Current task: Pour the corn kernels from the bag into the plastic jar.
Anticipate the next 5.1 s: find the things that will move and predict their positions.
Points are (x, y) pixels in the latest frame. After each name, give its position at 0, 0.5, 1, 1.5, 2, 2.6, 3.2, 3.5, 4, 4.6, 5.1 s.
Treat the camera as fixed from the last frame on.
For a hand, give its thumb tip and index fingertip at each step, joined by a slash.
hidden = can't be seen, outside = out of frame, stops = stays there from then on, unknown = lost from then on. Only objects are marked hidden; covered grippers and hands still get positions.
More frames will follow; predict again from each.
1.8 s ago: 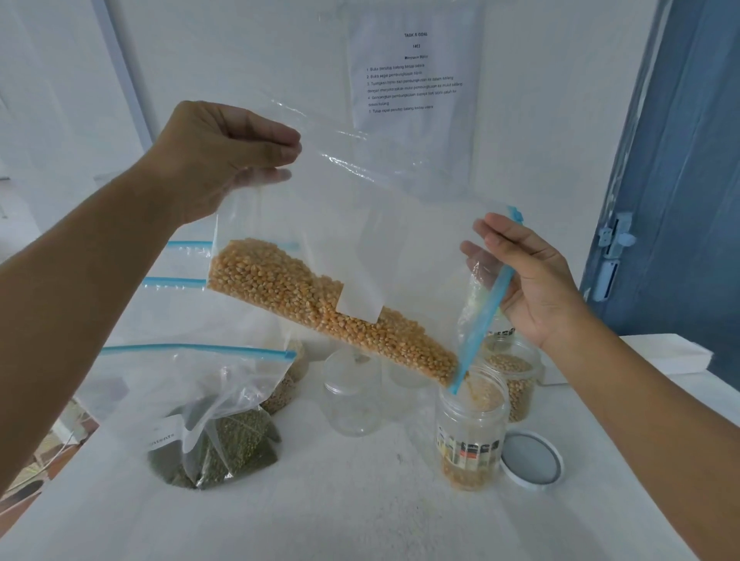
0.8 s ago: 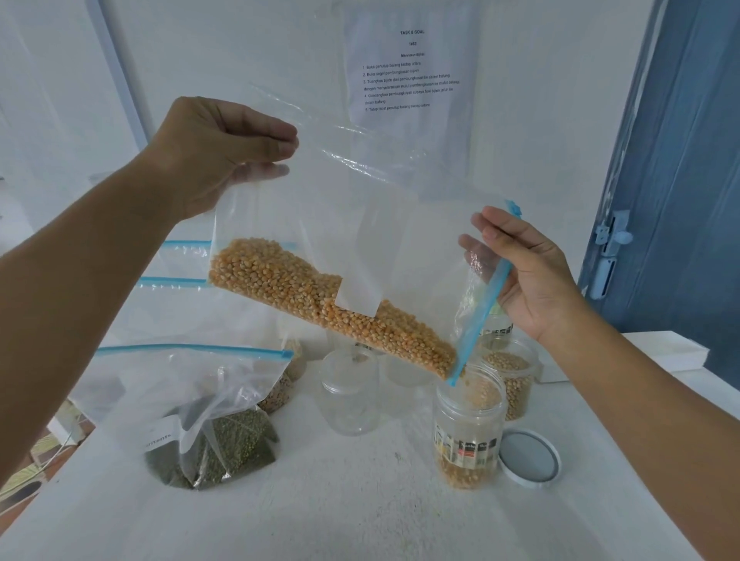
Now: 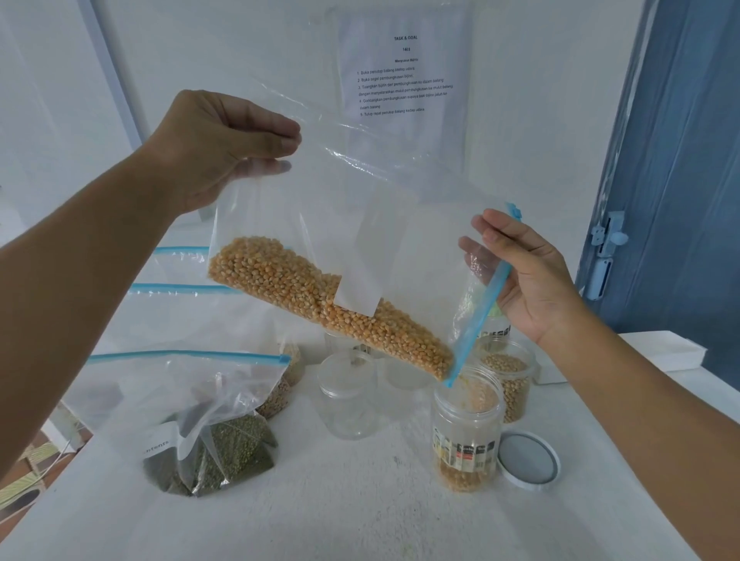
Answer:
clear zip bag with blue slider and white label: (357, 250) (360, 254) (360, 256) (361, 255) (361, 260) (361, 262) (363, 265) (364, 265) (365, 263) (366, 265) (371, 260)
left hand: (289, 149)/(289, 132) (293, 152)/(297, 136) (290, 157)/(295, 141) (289, 154)/(293, 138) (286, 161)/(289, 143) (286, 162)/(291, 148) (288, 170)/(293, 153) (289, 172)/(294, 153) (294, 166)/(295, 144) (302, 166)/(303, 147) (309, 163)/(311, 144)
right hand: (483, 238)/(482, 218) (485, 242)/(487, 222) (484, 243)/(485, 223) (485, 242)/(485, 221) (483, 243)/(485, 223) (483, 242)/(485, 221) (487, 244)/(487, 223) (488, 245)/(488, 225) (490, 248)/(490, 228) stops

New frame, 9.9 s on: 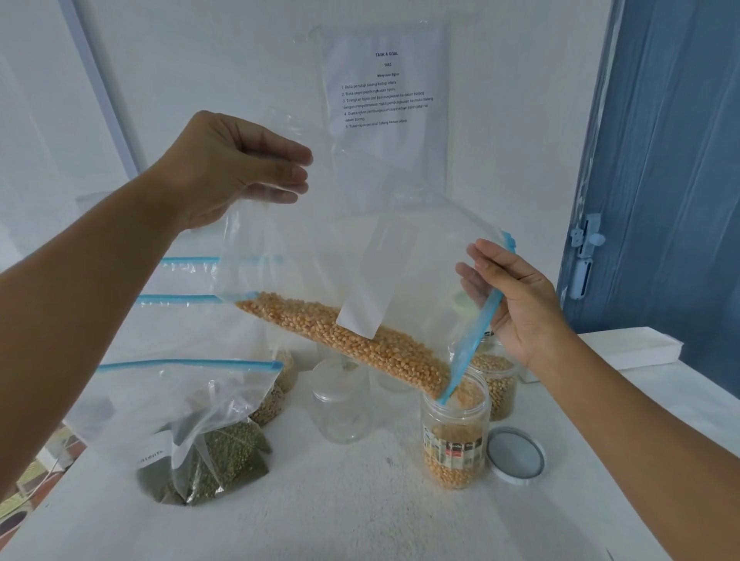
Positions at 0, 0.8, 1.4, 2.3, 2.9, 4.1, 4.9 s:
left hand: (300, 177)/(303, 158) (304, 173)/(306, 152) (307, 174)/(308, 153) (309, 184)/(309, 164) (306, 189)/(308, 169) (312, 172)/(313, 150) (317, 170)/(319, 150)

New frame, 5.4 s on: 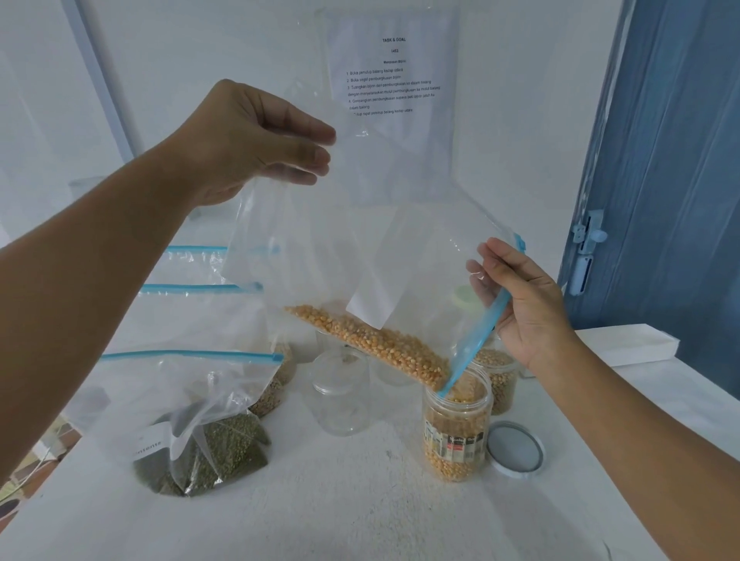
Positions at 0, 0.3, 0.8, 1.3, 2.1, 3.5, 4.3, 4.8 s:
left hand: (323, 159)/(325, 138) (321, 165)/(324, 137) (330, 156)/(334, 127) (338, 160)/(343, 129) (340, 160)/(345, 132) (343, 160)/(346, 132) (339, 165)/(342, 137) (341, 170)/(345, 146)
right hand: (485, 262)/(487, 244) (486, 262)/(488, 243) (490, 262)/(493, 243) (492, 275)/(497, 249) (495, 272)/(497, 247) (495, 271)/(498, 248) (482, 281)/(480, 264) (480, 286)/(479, 268)

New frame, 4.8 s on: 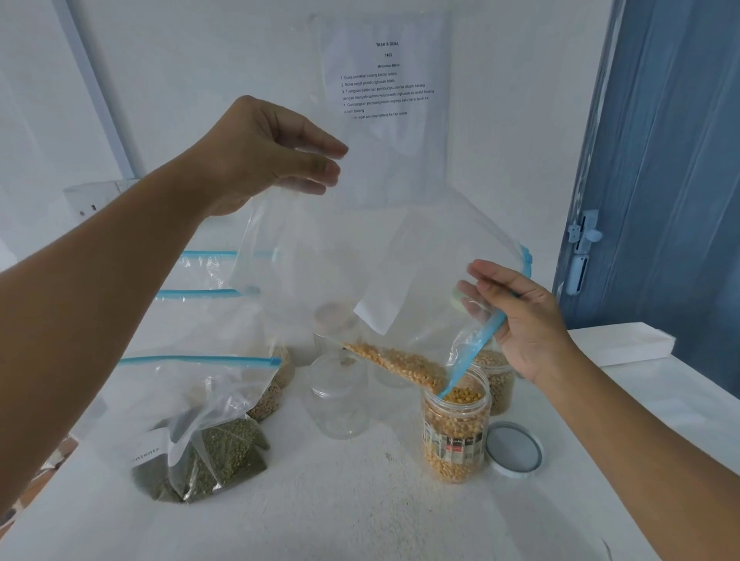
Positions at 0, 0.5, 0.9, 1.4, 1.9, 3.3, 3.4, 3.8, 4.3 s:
clear zip bag with blue slider and white label: (378, 264) (374, 274) (374, 272) (376, 269) (379, 268) (436, 290) (436, 293) (445, 318) (441, 340)
left hand: (335, 173)/(339, 150) (309, 212)/(326, 196) (304, 260)/(313, 225) (337, 337)/(335, 322) (354, 336)/(358, 318) (406, 333)/(416, 318) (412, 335)/(423, 322) (415, 341)/(425, 320) (428, 350)/(439, 338)
right hand: (476, 287)/(474, 269) (474, 288)/(469, 272) (469, 287)/(467, 270) (472, 285)/(467, 268) (475, 287)/(473, 270) (509, 326)/(508, 312) (494, 342)/(495, 318) (490, 352)/(485, 333) (481, 362)/(483, 331)

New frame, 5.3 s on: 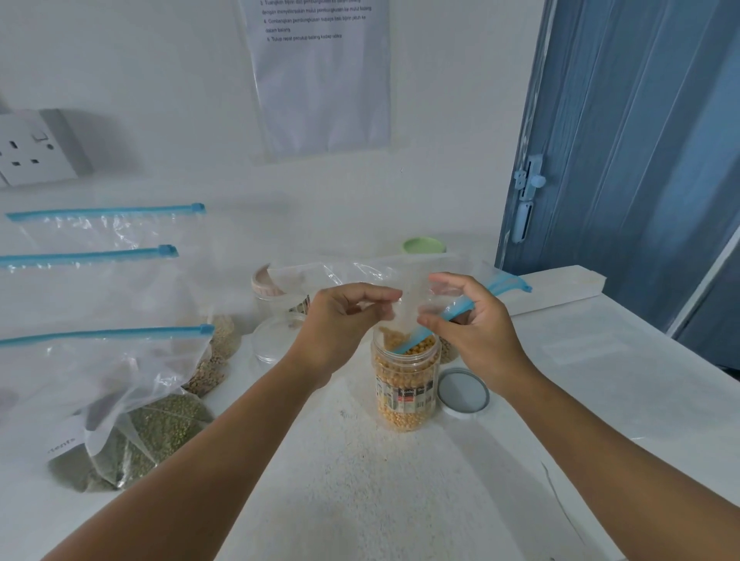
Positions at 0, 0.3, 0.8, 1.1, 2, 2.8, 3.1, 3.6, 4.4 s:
clear zip bag with blue slider and white label: (391, 289) (391, 285) (391, 285) (388, 285) (393, 288) (386, 262) (349, 338) (294, 326) (412, 332)
left hand: (384, 306)/(395, 294) (389, 308)/(394, 288) (392, 310)/(399, 290) (386, 313)/(395, 291) (379, 299)/(388, 274) (290, 188)/(310, 195) (292, 221)/(315, 247) (256, 257)/(284, 231) (357, 221)/(368, 215)
right hand: (422, 318)/(431, 275) (421, 308)/(430, 270) (416, 313)/(429, 265) (410, 311)/(421, 268) (449, 277)/(443, 259) (430, 196)/(405, 161) (414, 219)/(381, 212) (405, 230)/(384, 214) (507, 246)/(495, 229)

